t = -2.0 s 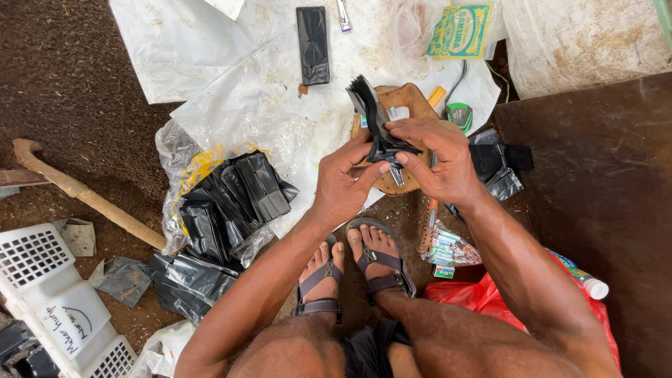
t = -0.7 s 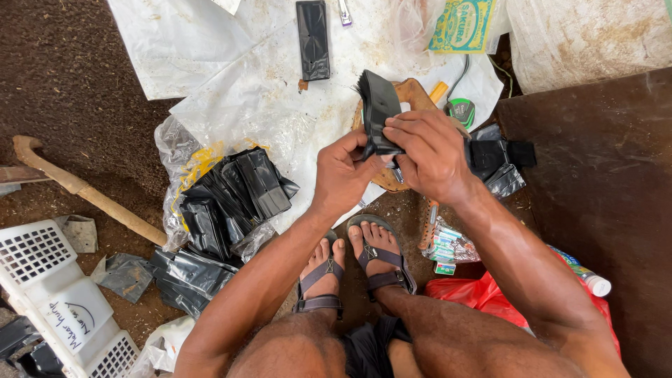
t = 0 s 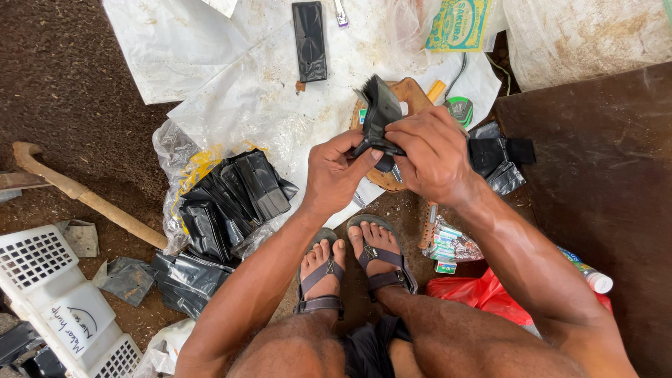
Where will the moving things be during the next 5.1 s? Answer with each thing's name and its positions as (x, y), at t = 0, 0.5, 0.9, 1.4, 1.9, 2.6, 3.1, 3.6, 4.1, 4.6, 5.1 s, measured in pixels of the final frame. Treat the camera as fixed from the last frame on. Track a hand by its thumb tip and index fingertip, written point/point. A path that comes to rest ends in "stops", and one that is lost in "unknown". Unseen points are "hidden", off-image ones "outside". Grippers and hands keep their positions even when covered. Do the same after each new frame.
stack of folded black plastic bags: (383, 118) (418, 91) (415, 84) (434, 71) (426, 65) (445, 99) (438, 108) (399, 104) (392, 108) stops
stack of folded black plastic bags: (372, 122) (369, 138) (365, 137) (307, 113) (281, 94) (287, 105) stops
small green staple box: (363, 116) (363, 116) (363, 116) (363, 116) (363, 116) (388, 111) (366, 103) (330, 114) stops
claw hammer with orange handle: (430, 212) (430, 212) (430, 212) (430, 212) (430, 212) (430, 212) (430, 212) (430, 212) (430, 212) (441, 175) (454, 181)
metal nail: hidden hidden hidden (322, 182) (322, 182) (322, 182) (322, 182) (322, 182) (322, 182) (320, 174) (326, 162)
left hand: (378, 153)/(380, 144) (360, 148)/(363, 142) (346, 149)/(352, 141) (306, 133)/(309, 124) (284, 124)/(283, 118) (369, 131)/(363, 99) (356, 118)/(353, 97) (335, 125)/(323, 106) (327, 137)/(326, 133) (317, 183)/(309, 184) (332, 181)/(334, 175)
right hand: (395, 147)/(393, 134) (424, 91)/(421, 88) (426, 73)/(423, 71) (446, 67)/(452, 68) (442, 77)/(443, 68) (460, 103)/(459, 94) (452, 115)/(453, 104) (410, 134)/(406, 114) (415, 154)/(426, 127) (427, 164)/(447, 148) (437, 164)/(444, 157)

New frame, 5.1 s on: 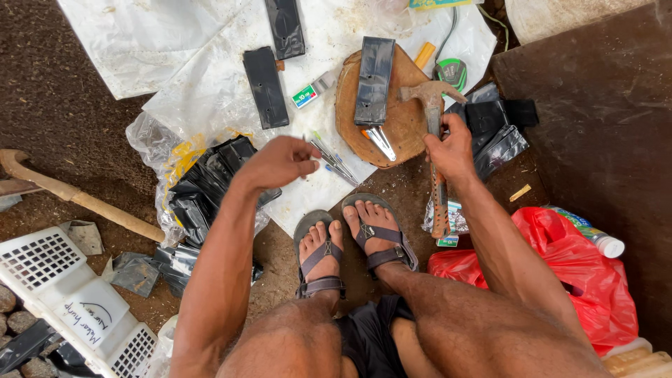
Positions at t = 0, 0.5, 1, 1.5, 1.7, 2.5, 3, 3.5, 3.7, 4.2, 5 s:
claw hammer with orange handle: (436, 155) (456, 155) (461, 152) (461, 151) (457, 155) (433, 163) (455, 156) (478, 134) (494, 127) (454, 134) (457, 150)
metal nail: (306, 147) (349, 98) (371, 93) (378, 92) (379, 93) (372, 88) (374, 92) (382, 98) (380, 95) (381, 98) (381, 102)
left hand: (316, 166)/(318, 159) (366, 97)/(367, 91) (375, 97)/(376, 89) (379, 98)/(382, 93) (381, 98)/(383, 94) (377, 95)/(377, 93) (376, 96)/(378, 96) (376, 104)/(380, 97) (371, 102)/(380, 93) (375, 110)/(383, 100) (376, 110)/(379, 102)
right hand: (427, 136)/(435, 128) (435, 141)/(444, 131) (435, 141)/(442, 132) (435, 141)/(443, 132) (419, 149)/(432, 139) (399, 156)/(411, 138) (432, 145)/(439, 129) (434, 132)/(435, 116) (428, 134)/(431, 106) (414, 138)/(425, 130) (427, 144)/(426, 131)

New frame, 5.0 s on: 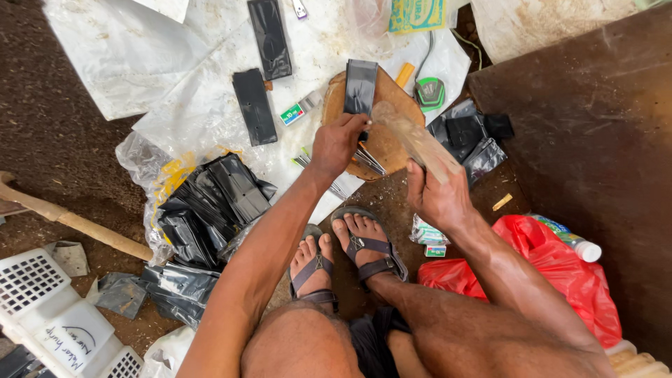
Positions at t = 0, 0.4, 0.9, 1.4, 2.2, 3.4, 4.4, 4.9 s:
stack of folded black plastic bags: (359, 96) (359, 96) (359, 96) (359, 96) (359, 96) (332, 55) (319, 38) (319, 38)
claw hammer with orange handle: (428, 170) (420, 165) (404, 160) (402, 125) (405, 124) (405, 125) (402, 129) (401, 130)
metal nail: (368, 122) (366, 125) (363, 121) (363, 123) (322, 84) (303, 53) (257, 90) (238, 106)
left hand: (363, 128)/(366, 121) (360, 130)/(365, 121) (365, 126)/(364, 118) (364, 126)/(361, 121) (332, 90)/(326, 84) (326, 56)/(314, 51) (263, 125)/(233, 120) (264, 127)/(246, 126)
right hand: (411, 161)/(410, 148) (405, 157)/(410, 155) (382, 131)/(396, 128) (367, 118)/(396, 100) (370, 114)/(399, 99) (371, 111)/(402, 102) (373, 114)/(399, 107) (374, 114)/(398, 108)

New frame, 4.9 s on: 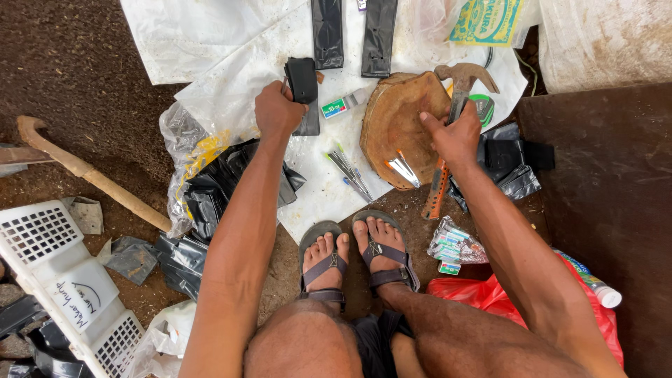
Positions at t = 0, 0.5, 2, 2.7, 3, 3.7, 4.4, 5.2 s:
stack of folded black plastic bags: (302, 94) (330, 98) (413, 80) (410, 82) stops
claw hammer with orange handle: (448, 136) (459, 140) (471, 156) (471, 156) (482, 153) (478, 161) (469, 163) (439, 135)
metal nail: (286, 83) (304, 86) (416, 85) (421, 94) (426, 107) (421, 109) (419, 100) (417, 89)
left hand: (307, 109)/(290, 105) (333, 109)/(327, 98) (419, 94)/(420, 92) (421, 99)/(424, 94) (418, 108)/(427, 101) (404, 114)/(425, 101) (405, 116)/(423, 105) (422, 97)/(421, 95)
right hand: (424, 115)/(449, 113) (440, 113)/(458, 111) (458, 130)/(469, 130) (459, 131)/(470, 131) (473, 120)/(476, 127) (467, 148)/(473, 140) (447, 147)/(458, 150) (424, 105)/(439, 105)

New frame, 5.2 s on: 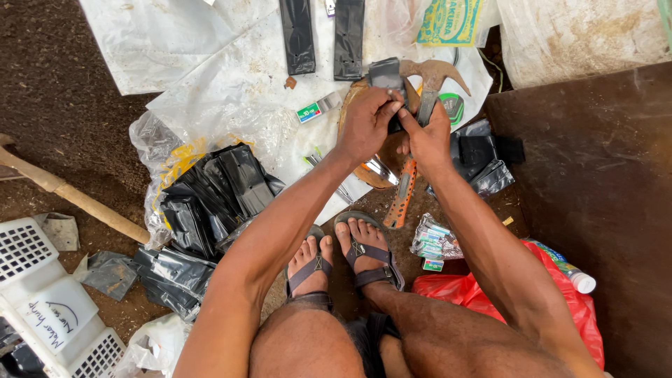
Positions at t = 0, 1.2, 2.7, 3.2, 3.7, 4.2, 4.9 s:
stack of folded black plastic bags: (388, 92) (378, 126) (264, 77) stops
stack of folded black plastic bags: (297, 33) (297, 33) (297, 33) (311, 34) (322, 37) (391, 89) (388, 88)
claw hammer with orange handle: (417, 140) (407, 140) (434, 154) (432, 162) (442, 162) (449, 164) (449, 165)
metal nail: (392, 96) (315, 114) (271, 22) (275, 31) (277, 31) (324, 55) (391, 89)
left hand: (397, 103)/(396, 102) (322, 109)/(331, 116) (301, 54)/(273, 38) (316, 57)/(280, 45) (330, 51)/(299, 41) (398, 113)/(372, 102) (400, 101)/(400, 94)
right hand: (400, 111)/(415, 110) (389, 130)/(402, 120) (416, 134)/(430, 130) (415, 137)/(428, 133) (428, 135)/(439, 132) (438, 137)/(449, 135) (438, 139)/(448, 136)

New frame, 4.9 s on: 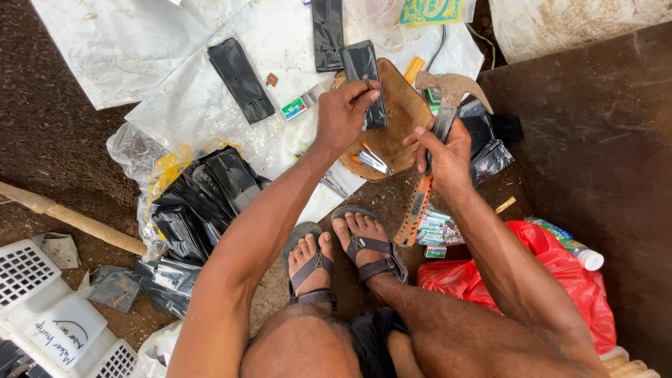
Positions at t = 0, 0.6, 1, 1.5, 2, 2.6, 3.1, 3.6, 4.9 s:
stack of folded black plastic bags: (363, 81) (362, 81) (362, 81) (362, 81) (362, 81) (362, 81) (361, 79) (384, 116) (362, 122)
claw hammer with orange handle: (433, 155) (432, 156) (432, 155) (446, 143) (437, 154) (444, 154) (431, 161) (414, 140) (392, 127)
metal nail: (366, 82) (372, 90) (376, 95) (383, 102) (383, 104) (384, 107) (382, 102) (380, 96) (343, 74)
left hand: (377, 93)/(376, 86) (377, 97)/(377, 92) (378, 101)/(380, 95) (375, 110)/(382, 101) (370, 117)/(381, 104) (374, 115)/(380, 105) (371, 88)/(367, 89) (391, 109)/(389, 106) (355, 84)/(354, 92)
right hand: (420, 130)/(430, 125) (420, 130)/(430, 126) (418, 129)/(427, 126) (431, 132)/(437, 118) (422, 145)/(431, 139) (420, 143)/(425, 127) (419, 128)/(421, 133) (399, 113)/(407, 103) (373, 106)/(386, 97)

